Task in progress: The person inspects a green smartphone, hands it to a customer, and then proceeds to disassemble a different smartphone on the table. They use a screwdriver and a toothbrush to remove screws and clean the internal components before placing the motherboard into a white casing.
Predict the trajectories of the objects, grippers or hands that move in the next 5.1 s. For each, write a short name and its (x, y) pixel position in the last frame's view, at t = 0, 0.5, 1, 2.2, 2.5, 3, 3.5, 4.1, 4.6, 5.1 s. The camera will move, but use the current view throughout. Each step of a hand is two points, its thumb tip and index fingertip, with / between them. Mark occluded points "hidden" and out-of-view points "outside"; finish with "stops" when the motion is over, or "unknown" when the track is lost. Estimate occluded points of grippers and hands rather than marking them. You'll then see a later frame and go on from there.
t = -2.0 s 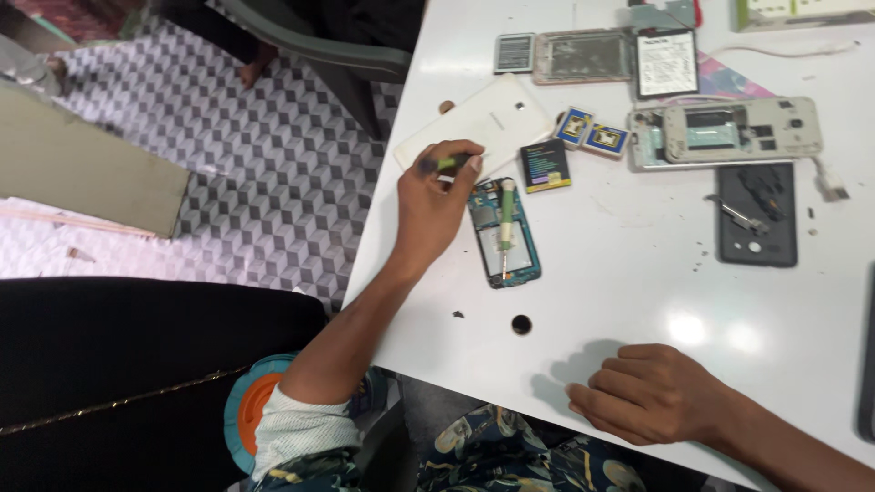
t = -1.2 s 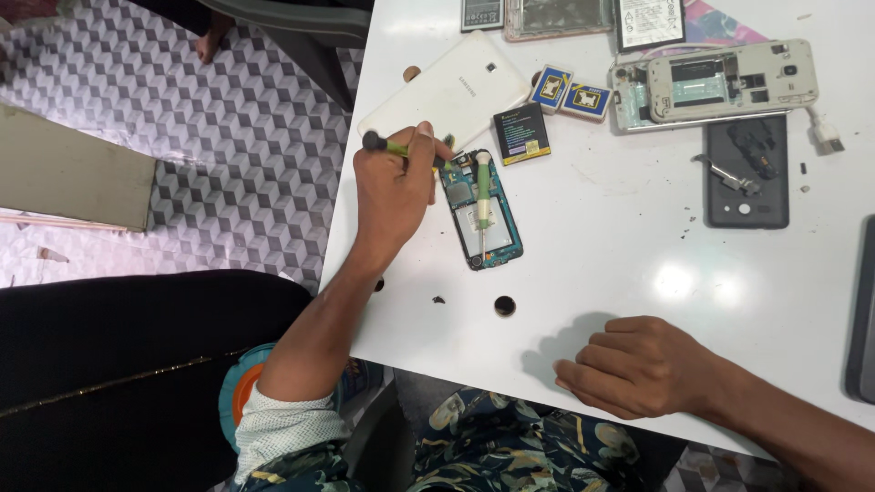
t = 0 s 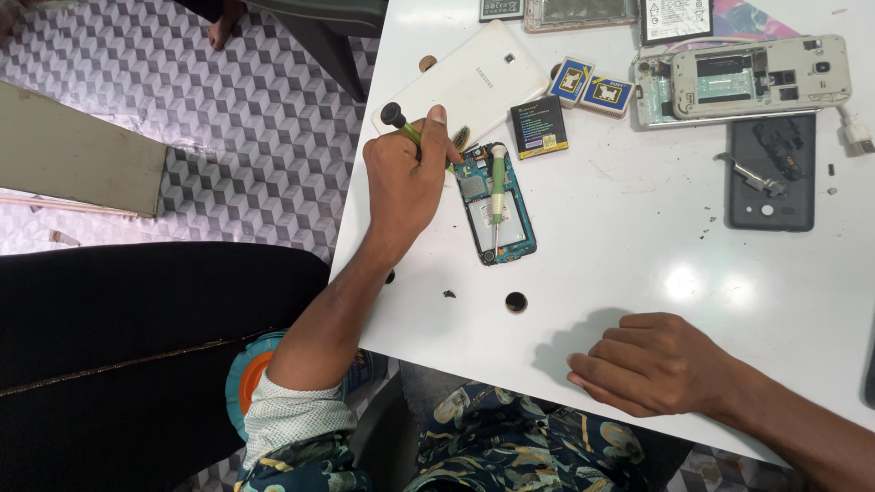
black and green precision screwdriver: (417, 138) (418, 139) (418, 142) (424, 144) (439, 146) (437, 146) (436, 143) (435, 142) stops
left hand: (440, 112)/(453, 161) (442, 112)/(452, 163) (441, 115)/(451, 161) (448, 117)/(455, 162) (462, 123)/(465, 162) (459, 124)/(462, 157) (459, 121)/(460, 158) stops

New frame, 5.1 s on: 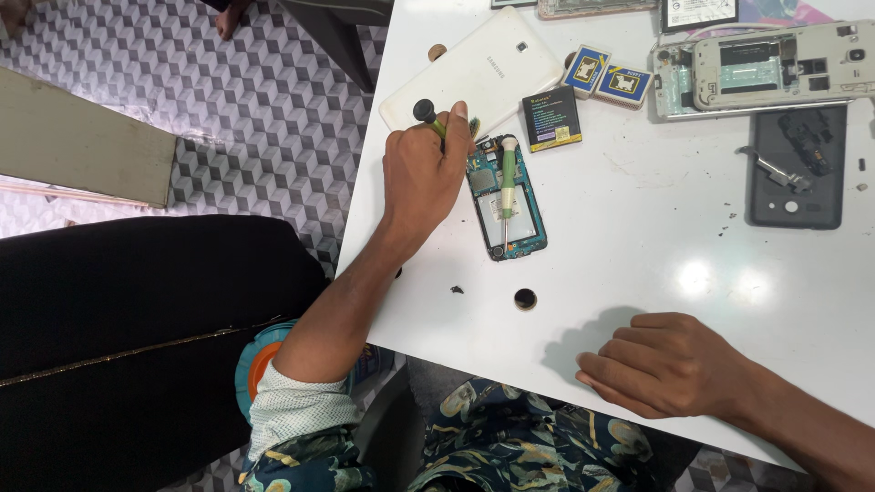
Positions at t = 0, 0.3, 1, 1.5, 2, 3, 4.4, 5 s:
black and green precision screwdriver: (440, 128) (440, 129) (461, 156) (518, 193) (501, 191) (467, 151) (513, 191) (443, 108)
pale green and white screwdriver: (507, 189) (507, 189) (507, 189) (507, 189) (507, 189) (507, 189) hidden (474, 90)
white phone midframe casing: (785, 66) (785, 66) (785, 66) (785, 66) (785, 66) (781, 90) (670, 233) (689, 221)
left hand: (463, 108)/(463, 156) (463, 109)/(463, 159) (495, 134)/(493, 149) (537, 191)/(548, 171) (530, 178)/(535, 167) (486, 124)/(491, 120) (527, 207)/(525, 170) (464, 114)/(464, 84)
right hand: (586, 375)/(588, 360) (586, 373)/(588, 360) (586, 375)/(591, 362) (582, 353)/(573, 330) (595, 348)/(575, 331) (800, 159)/(811, 39) (641, 283)/(700, 192) (655, 271)/(725, 184)

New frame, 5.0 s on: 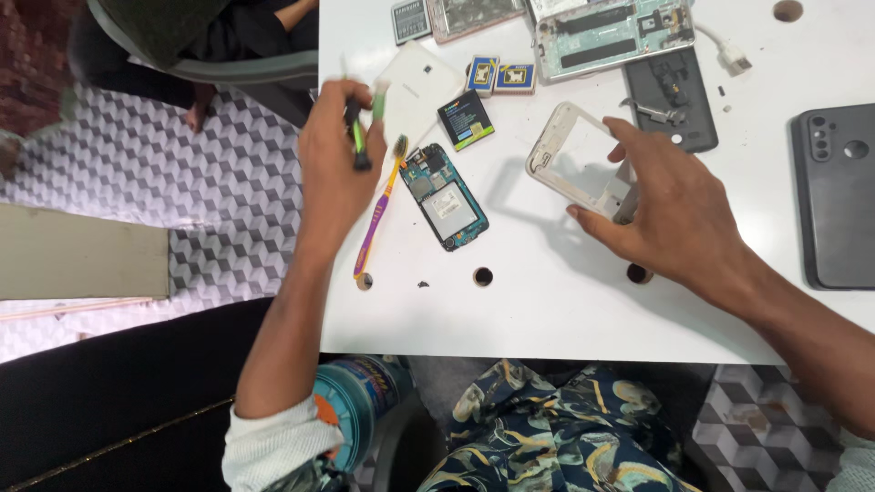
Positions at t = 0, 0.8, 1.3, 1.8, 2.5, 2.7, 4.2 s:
black and green precision screwdriver: (354, 126) (434, 26) (420, 218) (453, 253) (450, 248) (510, 259) (655, 181)
pale green and white screwdriver: (379, 104) outside (465, 21) (465, 21) (465, 21) hidden hidden
opened smartphone with teal circuit board: (444, 197) (444, 197) (435, 203) (453, 217) (485, 232) (549, 247) (563, 255)
white phone midframe casing: (587, 164) (583, 163) (617, 142) (608, 150) (598, 164) (613, 154) (605, 164)
left hand: (375, 126)/(364, 101) (458, 3)/(447, 2) (485, 227)/(417, 194) (479, 271)/(462, 233) (492, 271)/(465, 229) (541, 293)/(526, 248) (388, 230)/(364, 203)
right hand: (582, 217)/(613, 124) (579, 209)/(617, 123) (598, 192)/(634, 117) (599, 201)/(642, 119) (594, 222)/(633, 124) (604, 208)/(650, 112) (624, 213)/(652, 214)

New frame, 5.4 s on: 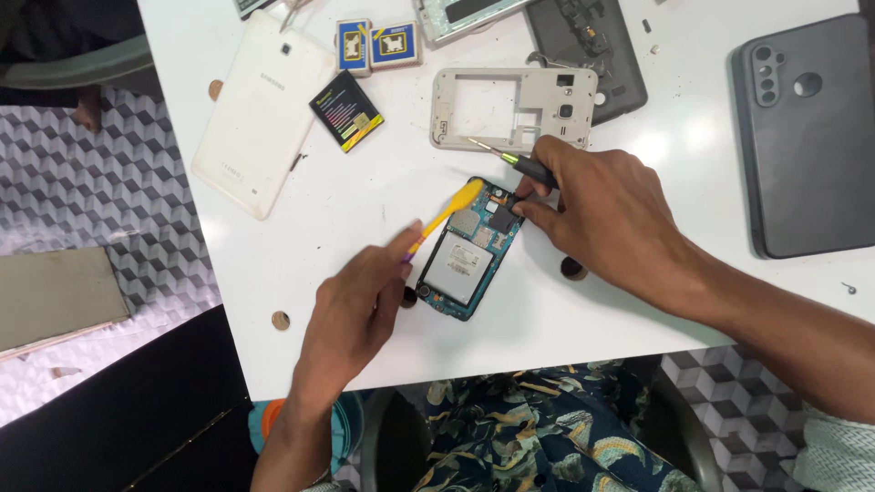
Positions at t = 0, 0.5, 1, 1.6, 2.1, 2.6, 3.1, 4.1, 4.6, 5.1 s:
black and green precision screwdriver: (530, 168) (522, 173) (522, 172) (524, 175) (525, 175) (525, 177) (521, 177) (518, 192) (447, 230) (413, 230)
opened smartphone with teal circuit board: (470, 249) (467, 243) (470, 244) (468, 248) (468, 248) (466, 249) (467, 251) (461, 266) (469, 272) (469, 272)
yellow and purple toothbrush: (418, 242) (440, 226) (443, 233) (428, 229) (421, 227) (411, 230) (443, 252) (313, 226) stops
left hand: (402, 271)/(417, 217) (413, 269)/(433, 217) (419, 274)/(441, 223) (407, 270)/(423, 224) (404, 269)/(421, 220) (391, 273)/(408, 223) (421, 292)/(442, 241) (317, 247)/(302, 214) (452, 270)/(465, 234) (434, 228)/(439, 202)
right hand: (523, 208)/(546, 193) (516, 210)/(536, 198) (514, 209)/(540, 201) (515, 214)/(539, 204) (516, 214)/(540, 203) (518, 216)/(540, 205) (515, 218)/(541, 207) (506, 232)/(520, 217) (484, 304)/(437, 228) (506, 296)/(520, 181)

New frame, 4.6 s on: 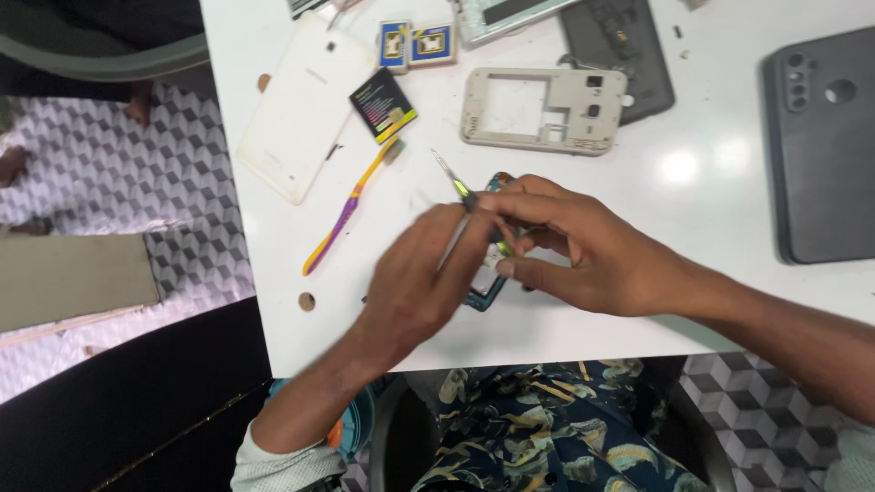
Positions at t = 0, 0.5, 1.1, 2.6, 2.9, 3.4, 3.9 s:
black and green precision screwdriver: (473, 205) (442, 206) (441, 220) (440, 225) (438, 227) stops
opened smartphone with teal circuit board: (489, 260) (489, 260) (486, 208) (498, 229) stops
left hand: (475, 244)/(490, 207) (461, 206)/(467, 180) (469, 220)/(469, 193) (468, 223)/(470, 199) stops
right hand: (504, 277)/(464, 203) (526, 275)/(545, 166) (513, 280)/(534, 177) (523, 316)/(522, 188) stops

